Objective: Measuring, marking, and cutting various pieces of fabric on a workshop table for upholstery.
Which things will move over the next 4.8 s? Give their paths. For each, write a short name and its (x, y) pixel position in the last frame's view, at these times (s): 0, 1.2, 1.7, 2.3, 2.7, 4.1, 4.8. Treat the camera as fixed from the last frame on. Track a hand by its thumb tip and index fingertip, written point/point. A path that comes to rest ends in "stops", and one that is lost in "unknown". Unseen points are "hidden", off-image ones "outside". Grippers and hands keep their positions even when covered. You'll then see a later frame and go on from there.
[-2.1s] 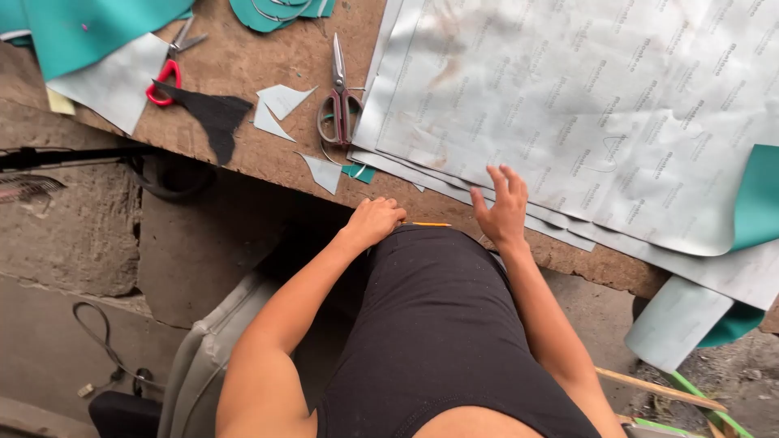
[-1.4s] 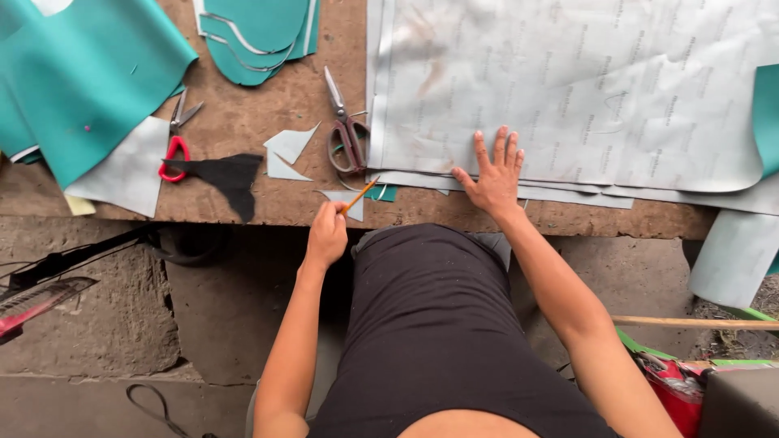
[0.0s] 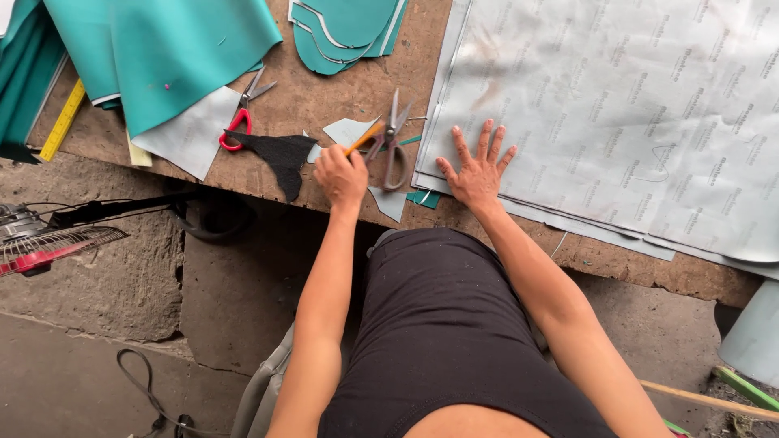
right hand: (436, 160)/(455, 127) (442, 117)/(449, 100) (444, 107)/(449, 99) (440, 105)/(444, 103) stops

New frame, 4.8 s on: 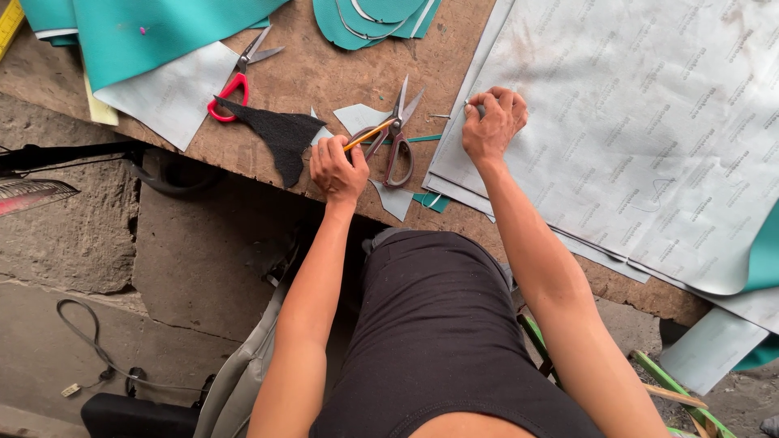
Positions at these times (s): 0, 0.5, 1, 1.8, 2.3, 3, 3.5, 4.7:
orange pencil: (369, 134) (369, 134) (369, 136) (368, 134) (360, 134) (319, 109) stops
large brown-handled scissors: (396, 131) (396, 131) (396, 131) (396, 131) (396, 131) (396, 131) (381, 125) (492, 177)
large teal fabric sheet with white backing: (627, 128) (627, 128) (631, 125) (631, 120) (616, 93) (616, 80) (624, 96) (745, 190)
left hand: (356, 145)/(347, 143) (356, 145)/(347, 144) (357, 145)/(347, 144) (357, 143)/(347, 142) (357, 146)/(339, 146) (347, 138)/(328, 133) (387, 155)/(359, 139) (459, 193)/(467, 175)
right hand: (467, 107)/(471, 107) (467, 108)/(472, 106) (469, 106)/(472, 105) (467, 103)/(470, 104) (484, 105)/(487, 102) (532, 165)/(531, 162) (548, 157)/(550, 153) (536, 170)/(576, 160)

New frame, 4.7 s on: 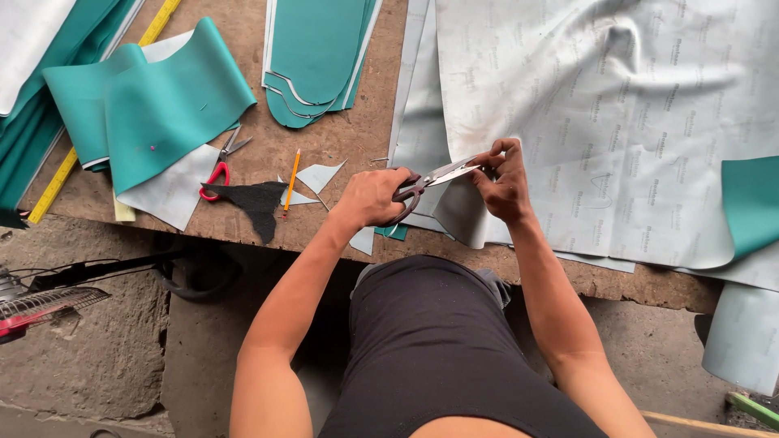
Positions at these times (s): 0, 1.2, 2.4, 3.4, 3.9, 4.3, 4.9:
large brown-handled scissors: (426, 183) (422, 183) (352, 191) stops
large teal fabric sheet with white backing: (609, 128) (614, 122) (636, 143) (598, 158) (606, 157) (654, 156) (723, 120)
left hand: (401, 200)/(407, 186) (397, 196)/(404, 187) (400, 220)/(388, 221) unknown
right hand: (466, 171)/(492, 154) (466, 173)/(493, 155) (706, 239)/(768, 255) (775, 244)/(773, 260) outside (772, 267)/outside (729, 219)/(747, 208)

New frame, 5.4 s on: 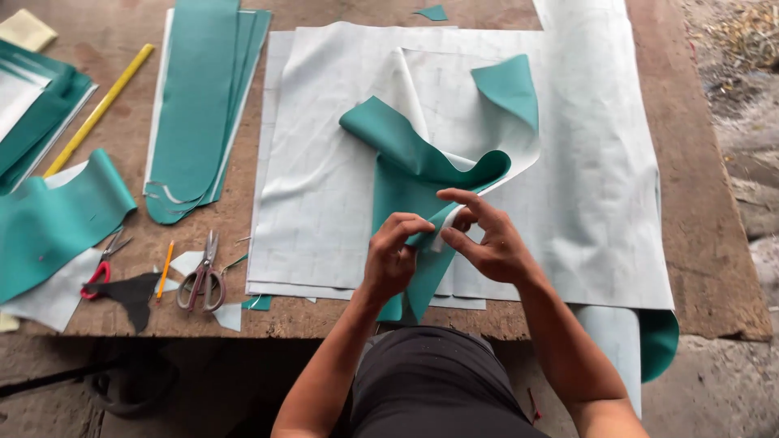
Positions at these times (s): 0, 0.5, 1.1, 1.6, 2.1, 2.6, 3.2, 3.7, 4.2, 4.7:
large teal fabric sheet with white backing: (438, 164) (374, 206) (395, 214) (387, 212) (380, 213) (377, 214) (369, 221) stops
left hand: (411, 237)/(432, 228) (382, 262)/(383, 256) (390, 249)/(378, 232) (376, 239)/(371, 240) (349, 244)/(349, 248) (244, 294)/(243, 289) (216, 276)/(229, 280) (235, 268)/(245, 272) (248, 264)/(255, 269) (256, 246)/(244, 248)
right hand: (444, 238)/(444, 188) (414, 277)/(401, 266) (396, 246)/(398, 240) (389, 242)/(381, 241) (382, 249)/(378, 246) (384, 252)/(381, 250) (384, 259)/(374, 257) (388, 261)/(375, 261) (391, 261)/(382, 262) (384, 262)/(376, 261)

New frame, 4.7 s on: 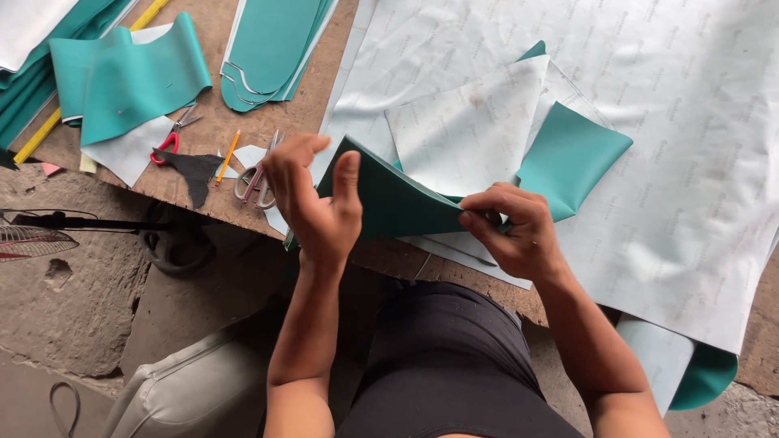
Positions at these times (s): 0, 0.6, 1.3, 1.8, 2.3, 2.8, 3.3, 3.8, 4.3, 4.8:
large brown-handled scissors: (262, 170) (262, 170) (262, 170) (262, 170) (262, 170) (262, 170) (262, 170) (266, 166) (324, 187) (394, 235)
large teal fabric sheet with white backing: (469, 161) (479, 159) (472, 157) (471, 157) (477, 159) (478, 158) (466, 154) (439, 136) (459, 134) (470, 154)
left hand: (349, 157)/(335, 156) (452, 215)/(457, 203) (457, 208)/(454, 203) (454, 215)/(451, 209) (450, 219)/(448, 215) (450, 230)/(446, 222) (368, 183)/(364, 175) (275, 196)/(258, 192) (332, 216)/(322, 205) (378, 269)/(375, 237)
right hand: (465, 213)/(459, 210) (463, 217)/(459, 213) (463, 212)/(458, 207) (462, 212)/(456, 207) (456, 216)/(460, 208) (451, 225)/(450, 216) (450, 210)/(450, 206) (447, 170)/(448, 170) (426, 184)/(426, 185) (432, 214)/(436, 212)

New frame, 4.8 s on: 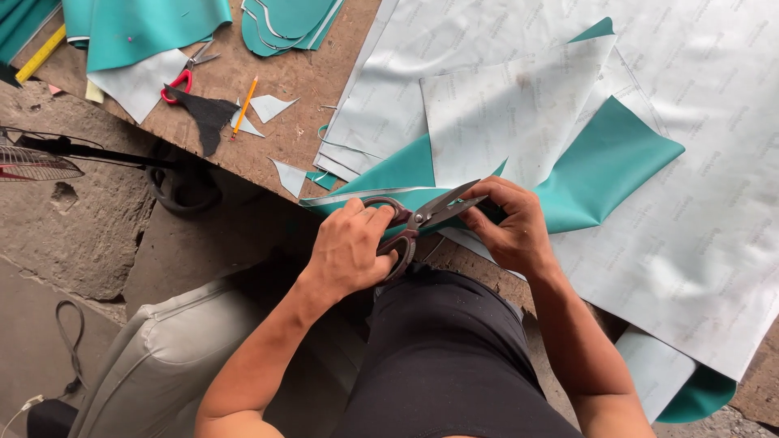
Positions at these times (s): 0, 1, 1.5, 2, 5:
large brown-handled scissors: (414, 223) (342, 182) (261, 133) (252, 125) (252, 125)
large teal fabric sheet with white backing: (511, 146) (505, 152) (494, 165) (493, 165) (551, 74)
left hand: (390, 252)/(391, 218) (351, 204)/(339, 191) (274, 148)/(259, 148) (448, 170)/(425, 179) (540, 69)/(556, 49)
right hand: (458, 206)/(462, 203) (477, 210)/(473, 189) (509, 251)/(521, 252) (477, 236)/(494, 216) (617, 289)/(639, 279)

